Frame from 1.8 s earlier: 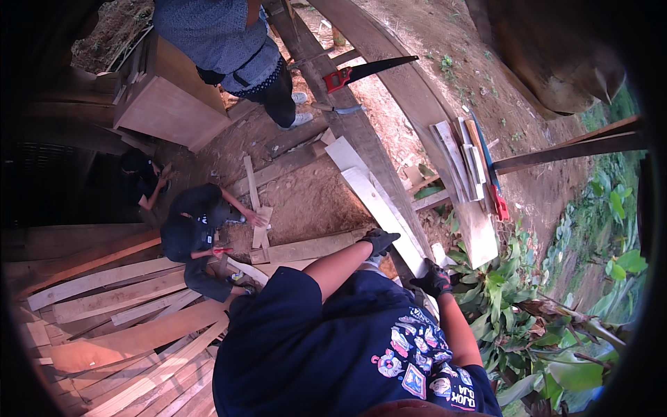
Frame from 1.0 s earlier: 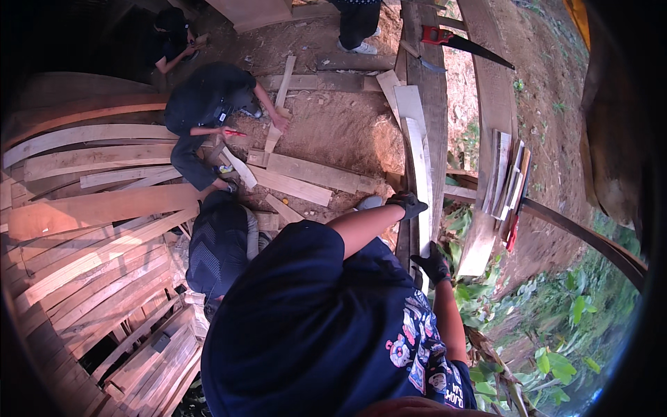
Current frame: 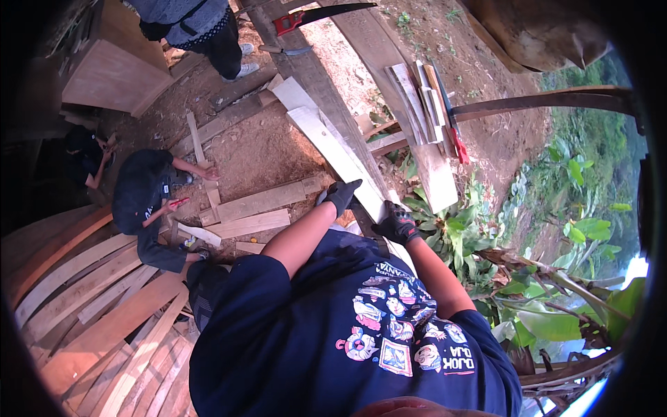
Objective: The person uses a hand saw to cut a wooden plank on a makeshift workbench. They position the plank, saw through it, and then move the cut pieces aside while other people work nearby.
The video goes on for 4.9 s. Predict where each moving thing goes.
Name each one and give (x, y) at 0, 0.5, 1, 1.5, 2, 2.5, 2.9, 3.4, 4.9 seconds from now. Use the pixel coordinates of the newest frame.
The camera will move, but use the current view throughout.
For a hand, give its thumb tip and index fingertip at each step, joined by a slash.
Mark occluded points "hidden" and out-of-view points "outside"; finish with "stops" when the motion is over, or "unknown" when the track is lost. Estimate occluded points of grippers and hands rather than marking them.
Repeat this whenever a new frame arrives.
pale wooden plank with a knot: (343, 160) (353, 166) (374, 177) (355, 172) (310, 125) (310, 116) (355, 153) (361, 202) (370, 246)
left hand: (363, 181)/(361, 187) (360, 168)/(360, 170) (372, 164)/(371, 168) (348, 149)/(349, 155) (291, 104)/(295, 108) (281, 97)/(290, 99) (328, 133)/(338, 132) (330, 184)/(340, 179) (324, 189)/(332, 193)
right hand: (375, 229)/(390, 202) (389, 246)/(415, 220) (401, 260)/(426, 245) (398, 285)/(405, 290) (364, 297)/(361, 303) (378, 289)/(374, 294) (438, 237)/(429, 225) (419, 239)/(444, 225) (438, 288)/(425, 277)

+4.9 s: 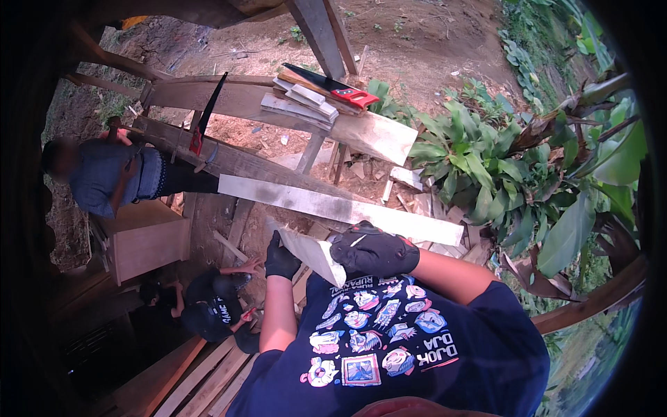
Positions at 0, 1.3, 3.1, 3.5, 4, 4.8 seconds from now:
pale wooden plank with a knot: (307, 251) (267, 274) (304, 231) (308, 230) (305, 234) (341, 223)
left hand: (272, 231)/(289, 226) (227, 253)/(243, 252) (273, 235)/(292, 233) (275, 226)/(292, 227) (273, 228)/(285, 228) (265, 250)/(272, 247)
right hand: (344, 258)/(331, 253) (420, 161)/(422, 171) (343, 223)/(344, 204) (362, 216)/(365, 201) (361, 228)/(354, 206) (438, 179)/(438, 171)

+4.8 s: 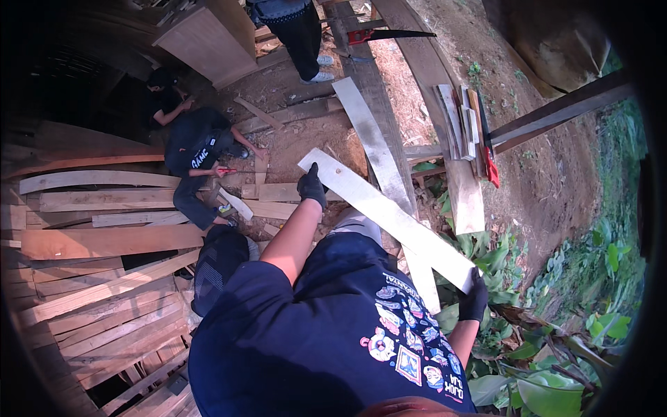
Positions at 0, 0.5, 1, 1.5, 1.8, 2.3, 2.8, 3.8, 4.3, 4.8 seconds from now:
pale wooden plank with a knot: (392, 218) (428, 235) (460, 223) (378, 204) (372, 184) (380, 156) (387, 160) (374, 119) (393, 114) (469, 143)
left hand: (314, 162)/(318, 166) (404, 168)/(394, 178) (429, 153)/(420, 161) (347, 136)/(345, 145) (342, 111)/(343, 120) (372, 117)/(380, 127) (386, 127)/(397, 144) (362, 97)/(363, 100) (383, 87)/(385, 100) (467, 112)/(466, 125)
right hand: (473, 273)/(474, 268) (446, 330)/(458, 333) (466, 324)/(464, 338) (438, 303)/(421, 317) (403, 285)/(415, 286) (398, 255)/(409, 253) (406, 253)/(412, 254) (387, 312)/(380, 312) (351, 308)/(344, 305) (304, 264)/(296, 260)

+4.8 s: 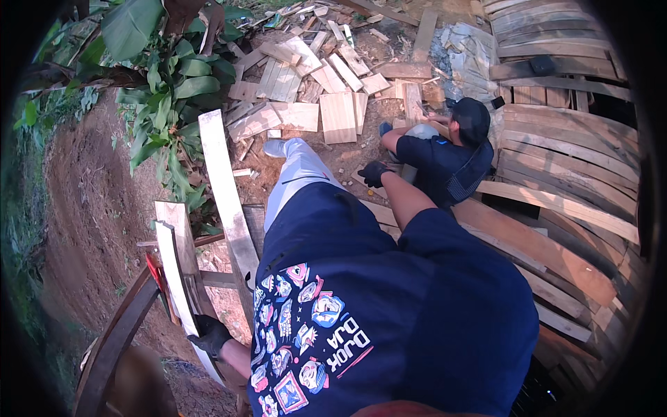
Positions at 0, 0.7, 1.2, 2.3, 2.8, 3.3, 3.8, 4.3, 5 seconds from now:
pale wooden plank with a knot: (181, 302) (161, 274) (185, 292) (226, 274) (229, 171) (244, 141) (229, 136) (218, 137) (207, 139)
hand saw with red handle: (159, 284) (159, 284) (159, 284) (159, 284) (159, 284) (164, 288) (154, 303) (244, 358) (267, 312)
left hand: (187, 333)/(186, 319) (161, 307)/(162, 292) (187, 321)/(187, 308) (231, 273)/(234, 260) (182, 270)/(174, 280) (161, 253)/(159, 257) (157, 285)/(146, 285) (243, 339)/(231, 344) (267, 282)/(259, 291)
right hand: (356, 177)/(364, 181) (356, 175)/(358, 175) (336, 142)/(345, 143) (221, 195)/(207, 205) (241, 120)/(225, 125) (319, 109)/(295, 93) (303, 108)/(279, 95) (286, 105)/(267, 91) (275, 107)/(256, 89)

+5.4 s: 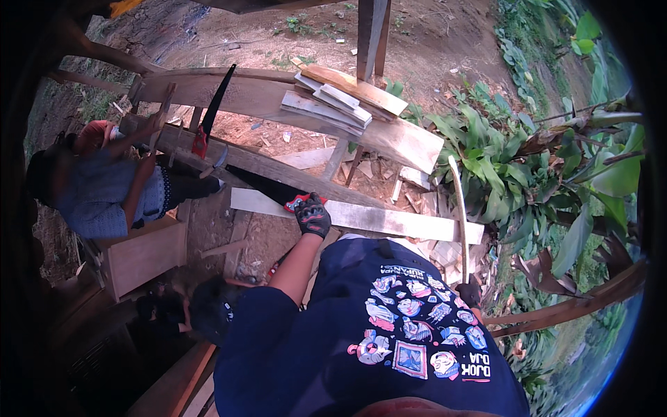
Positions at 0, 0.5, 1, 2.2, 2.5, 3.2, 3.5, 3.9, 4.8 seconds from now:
pale wooden plank with a knot: (462, 214) (447, 217) (375, 203) (394, 221) (398, 214) (380, 225) (388, 223) (405, 227) (393, 224)
left hand: (320, 210)/(311, 196) (318, 211)/(310, 198) (308, 225)/(299, 202) (338, 218)/(350, 185) (339, 232)/(347, 199) (357, 223)/(365, 205) (366, 221)/(372, 203) (380, 226)/(386, 208) (360, 221)/(364, 203)
right hand: (459, 289)/(470, 274) (474, 290)/(482, 270) (413, 236)/(416, 212) (423, 252)/(424, 226) (429, 248)/(435, 223) (441, 242)/(440, 218) (445, 237)/(444, 218) (460, 238)/(458, 221) (444, 234)/(444, 217)

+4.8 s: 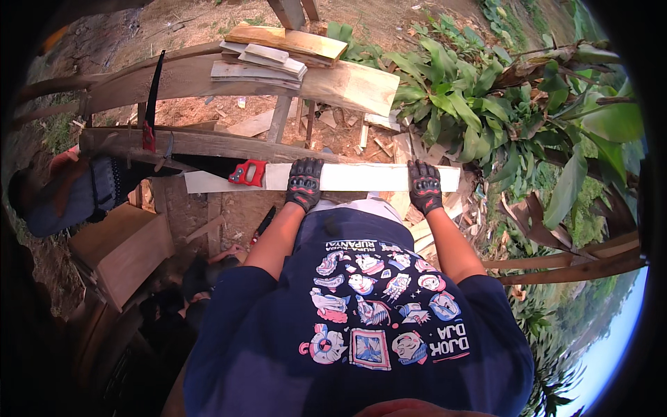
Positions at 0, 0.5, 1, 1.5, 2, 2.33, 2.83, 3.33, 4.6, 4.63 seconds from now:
bunch of short wood blocks: (268, 56) (268, 56) (268, 56) (268, 56) (269, 59) (264, 65) (262, 86) (251, 126) (261, 134) (260, 135)
left hand: (318, 179)/(319, 159) (315, 180)/(315, 159) (327, 187)/(314, 158) (309, 185)/(288, 167) (301, 167)/(278, 155) (276, 96)/(259, 103) (270, 76)/(272, 91) (246, 114)/(248, 118) (256, 123)/(259, 126) (256, 123)/(259, 127)
right hand: (415, 181)/(412, 162) (409, 184)/(407, 160) (395, 169)/(404, 134) (295, 75)/(293, 47) (285, 73)/(276, 52) (286, 77)/(275, 58) (281, 102)/(274, 79) (282, 77)/(284, 52) (268, 95)/(275, 73) (266, 98)/(276, 77)

